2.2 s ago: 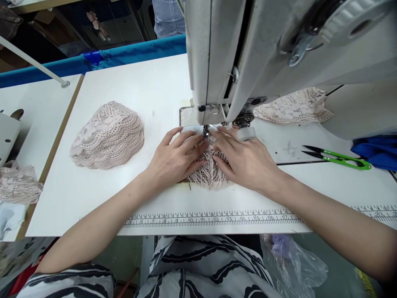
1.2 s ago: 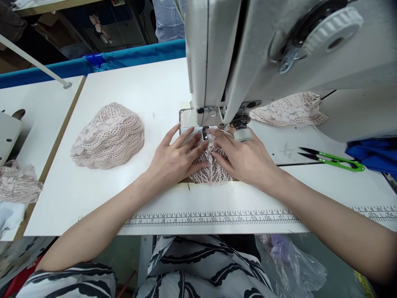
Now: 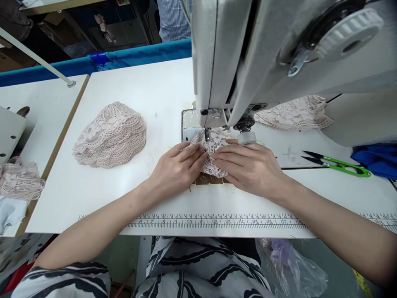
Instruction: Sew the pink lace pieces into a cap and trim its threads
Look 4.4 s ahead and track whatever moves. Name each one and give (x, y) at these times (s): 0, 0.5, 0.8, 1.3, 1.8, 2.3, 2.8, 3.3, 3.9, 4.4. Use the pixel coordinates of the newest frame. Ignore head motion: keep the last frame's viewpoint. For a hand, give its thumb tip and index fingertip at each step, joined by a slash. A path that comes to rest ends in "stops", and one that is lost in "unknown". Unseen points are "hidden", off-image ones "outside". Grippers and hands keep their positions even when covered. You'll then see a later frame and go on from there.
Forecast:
pink lace piece: (211, 152) (209, 149) (208, 149) (209, 144) (208, 140) (205, 136) (204, 133) (198, 124) (192, 126) (186, 175)
left hand: (202, 164)/(209, 155) (198, 159)/(210, 149) (199, 165)/(210, 155) (202, 164)/(210, 154) (203, 158)/(207, 147) (204, 161)/(208, 150) (204, 159)/(206, 146) (204, 153)/(206, 139) (201, 154)/(197, 148) (194, 158)/(187, 159)
right hand: (222, 161)/(212, 163) (222, 158)/(211, 159) (220, 158)/(210, 158) (219, 157)/(209, 157) (218, 153)/(209, 150) (217, 152)/(210, 149) (215, 152)/(211, 147) (216, 148)/(213, 141) (226, 141)/(222, 144) (220, 149)/(215, 149)

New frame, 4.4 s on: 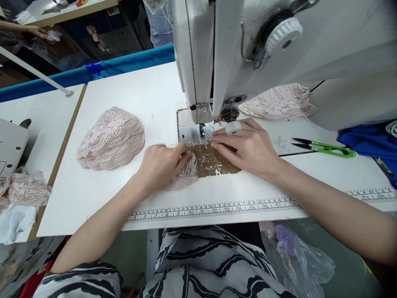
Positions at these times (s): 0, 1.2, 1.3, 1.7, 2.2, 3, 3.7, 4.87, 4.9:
pink lace piece: (185, 170) (195, 171) (204, 172) (196, 174) (189, 182) (186, 191) (186, 197) (192, 200) (192, 200)
left hand: (192, 153)/(186, 155) (201, 161)/(201, 157) (203, 162)/(198, 161) (205, 160)/(198, 158) (200, 158)/(195, 166) (200, 167)/(196, 177) (198, 166)/(198, 176) (211, 172)/(211, 173) (212, 171)/(211, 172)
right hand: (214, 142)/(210, 143) (205, 161)/(204, 149) (201, 163)/(204, 149) (208, 155)/(210, 150) (209, 154)/(210, 152) (209, 162)/(206, 164) (217, 175)/(223, 180) unknown

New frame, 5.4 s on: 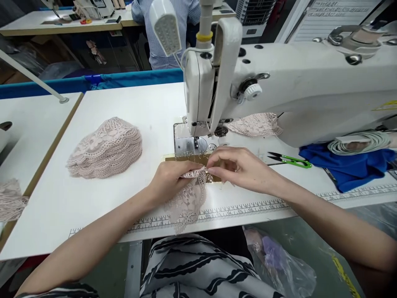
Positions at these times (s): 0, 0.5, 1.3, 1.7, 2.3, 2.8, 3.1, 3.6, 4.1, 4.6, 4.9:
pink lace piece: (189, 195) (189, 197) (191, 199) (190, 201) (186, 197) (186, 199) (185, 197) (185, 200) (188, 192) (190, 186) (190, 185)
left hand: (197, 169)/(201, 168) (200, 173)/(200, 169) (200, 178)/(204, 174) (202, 180)/(204, 174) (203, 181)/(200, 171) (198, 174)/(203, 165) (193, 171)/(201, 165) (201, 174)/(202, 172) (195, 165)/(197, 154) (199, 168)/(200, 157) (198, 166)/(199, 155)
right hand: (207, 170)/(208, 172) (241, 192)/(244, 194) (233, 192)/(232, 198) unknown

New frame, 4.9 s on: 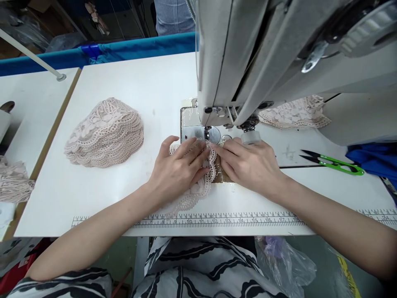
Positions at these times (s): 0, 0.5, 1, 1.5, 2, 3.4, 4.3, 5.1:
pink lace piece: (196, 184) (196, 181) (196, 178) (198, 177) (197, 170) (198, 145) (195, 146) (195, 143)
left hand: (208, 164)/(210, 150) (207, 161)/(213, 146) (207, 160)/(213, 146) (207, 159)/(212, 144) (206, 161)/(207, 151) (210, 149)/(199, 153) (202, 160)/(209, 152) (200, 160)/(211, 154)
right hand: (225, 151)/(214, 145) (225, 149)/(214, 142) (225, 150)/(215, 144) (225, 149)/(215, 140) (223, 148)/(211, 143) (218, 138)/(212, 137) (223, 153)/(216, 157) (222, 153)/(215, 156)

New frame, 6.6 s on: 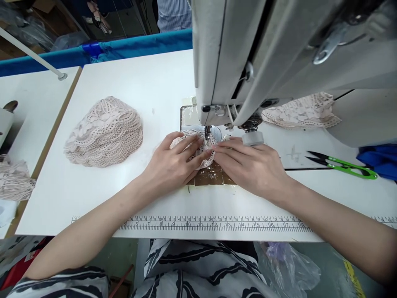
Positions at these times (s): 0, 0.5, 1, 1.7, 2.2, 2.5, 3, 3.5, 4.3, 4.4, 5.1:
pink lace piece: (195, 147) (194, 143) (192, 140) (190, 138) (189, 135) (187, 132) (195, 138) (196, 138) (197, 140) (198, 139) (200, 138)
left hand: (199, 160)/(211, 151) (198, 159)/(210, 150) (197, 152)/(211, 145) (197, 162)/(210, 153) (196, 159)/(210, 151) (196, 157)/(211, 150) (201, 141)/(206, 142) (191, 141)/(205, 139) (207, 142)/(203, 138) (207, 141)/(203, 137) (201, 143)/(203, 142)
right hand: (223, 155)/(215, 156) (222, 153)/(214, 154) (223, 147)/(215, 148) (223, 150)/(214, 152) (224, 148)/(215, 149) (222, 146)/(213, 145) (215, 138)/(212, 138) (216, 137)/(211, 137) (215, 136)/(209, 135) (214, 137)/(210, 135) (216, 139)/(210, 140)

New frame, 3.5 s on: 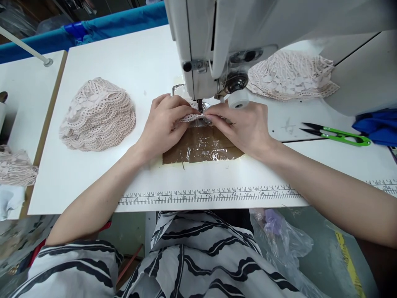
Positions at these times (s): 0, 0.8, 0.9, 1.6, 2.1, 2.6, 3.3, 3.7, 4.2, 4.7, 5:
pink lace piece: (189, 116) (190, 118) (191, 117) (193, 116) (176, 114) (175, 113) (176, 110) (175, 110) (175, 106) stops
left hand: (184, 119)/(198, 117) (201, 121)/(197, 117) (201, 120)/(197, 116) (194, 121)/(197, 121) (195, 136)/(204, 128) (193, 135)/(204, 126) (192, 134)/(202, 124) (193, 137)/(205, 130) (192, 133)/(205, 126) (192, 130)/(204, 123) (193, 132)/(201, 122)
right hand: (208, 112)/(204, 114) (207, 112)/(203, 113) (207, 112)/(204, 113) (208, 115)/(204, 118) (213, 125)/(208, 127) (213, 126)/(207, 128) (210, 128)/(207, 124) (209, 129)/(206, 126) (209, 125)/(208, 120) stops

